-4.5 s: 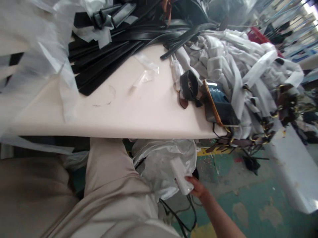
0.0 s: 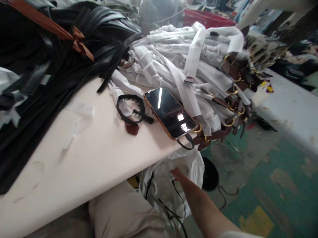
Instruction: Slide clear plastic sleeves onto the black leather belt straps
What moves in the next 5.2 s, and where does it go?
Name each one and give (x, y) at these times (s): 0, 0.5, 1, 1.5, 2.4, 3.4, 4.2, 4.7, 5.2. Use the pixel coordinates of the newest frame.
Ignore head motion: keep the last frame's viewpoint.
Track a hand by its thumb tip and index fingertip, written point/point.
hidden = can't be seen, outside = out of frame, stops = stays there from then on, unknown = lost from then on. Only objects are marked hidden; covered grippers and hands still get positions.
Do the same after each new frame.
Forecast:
right hand: (168, 164)/(168, 163) (178, 164)/(178, 162) (157, 218)/(148, 203) unknown

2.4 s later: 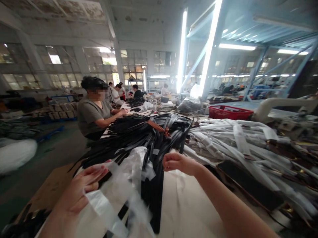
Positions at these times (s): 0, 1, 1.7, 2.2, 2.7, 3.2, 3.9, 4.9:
black leather belt strap: (186, 132) (186, 132) (186, 132) (186, 132) (186, 132) (180, 143) (178, 146) (178, 157)
clear plastic sleeve: hidden (135, 187) (127, 180) (141, 185) (143, 185) (142, 181) (143, 186) (133, 180)
right hand: (163, 167)/(164, 169) (158, 178)/(150, 160) (150, 175)/(151, 181) (149, 187)/(153, 192) (176, 149)/(177, 150) (156, 163)/(162, 168) (148, 177)/(154, 181) (150, 168)/(147, 171)

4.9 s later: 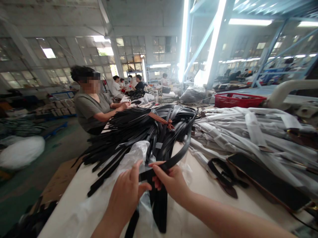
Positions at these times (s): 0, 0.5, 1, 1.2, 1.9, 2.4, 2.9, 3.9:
black leather belt strap: (183, 151) (178, 154) (154, 164) (164, 167) (181, 166) (176, 176) (153, 187) (161, 218)
clear plastic sleeve: (135, 178) (110, 188) (94, 194) (91, 189) (132, 183) (69, 237) outside outside
left hand: (148, 179)/(143, 163) (147, 180)/(142, 164) (149, 186)/(140, 163) (152, 188)/(141, 163) (130, 187)/(125, 175) (154, 199)/(138, 171) (129, 217)/(126, 215) (154, 208)/(149, 229)
right hand: (153, 166)/(149, 169) (163, 154)/(163, 162) unknown

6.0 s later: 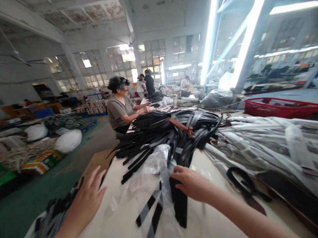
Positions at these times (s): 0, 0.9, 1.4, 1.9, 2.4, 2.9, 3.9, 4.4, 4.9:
clear plastic sleeve: (205, 175) (198, 174) (222, 173) (201, 186) (178, 199) (186, 172) (190, 190) (176, 190) (181, 190)
left hand: (104, 186)/(103, 172) (180, 171)/(185, 164) (201, 162)/(201, 169) unknown
right hand: (178, 185)/(173, 182) (199, 176)/(200, 171) (219, 163)/(202, 159) (183, 193)/(173, 174) (193, 185)/(171, 182) (190, 168)/(190, 167) (194, 179)/(180, 164) (191, 192)/(185, 186) (184, 195)/(184, 194)

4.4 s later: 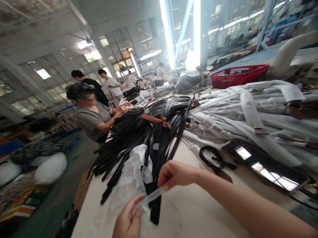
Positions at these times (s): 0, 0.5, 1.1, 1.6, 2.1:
clear plastic sleeve: (148, 200) (154, 197) (150, 181) (147, 181) (148, 181)
black leather belt strap: (184, 120) (184, 120) (181, 120) (191, 133) (185, 132)
left hand: (143, 203)/(145, 196) (155, 206)/(155, 187) (154, 179)/(151, 173) (152, 182)/(147, 170) (152, 181)/(147, 169)
right hand: (165, 194)/(159, 189) (158, 201)/(160, 198) (172, 158)/(172, 154) (181, 176)/(180, 167) (160, 163)/(163, 167)

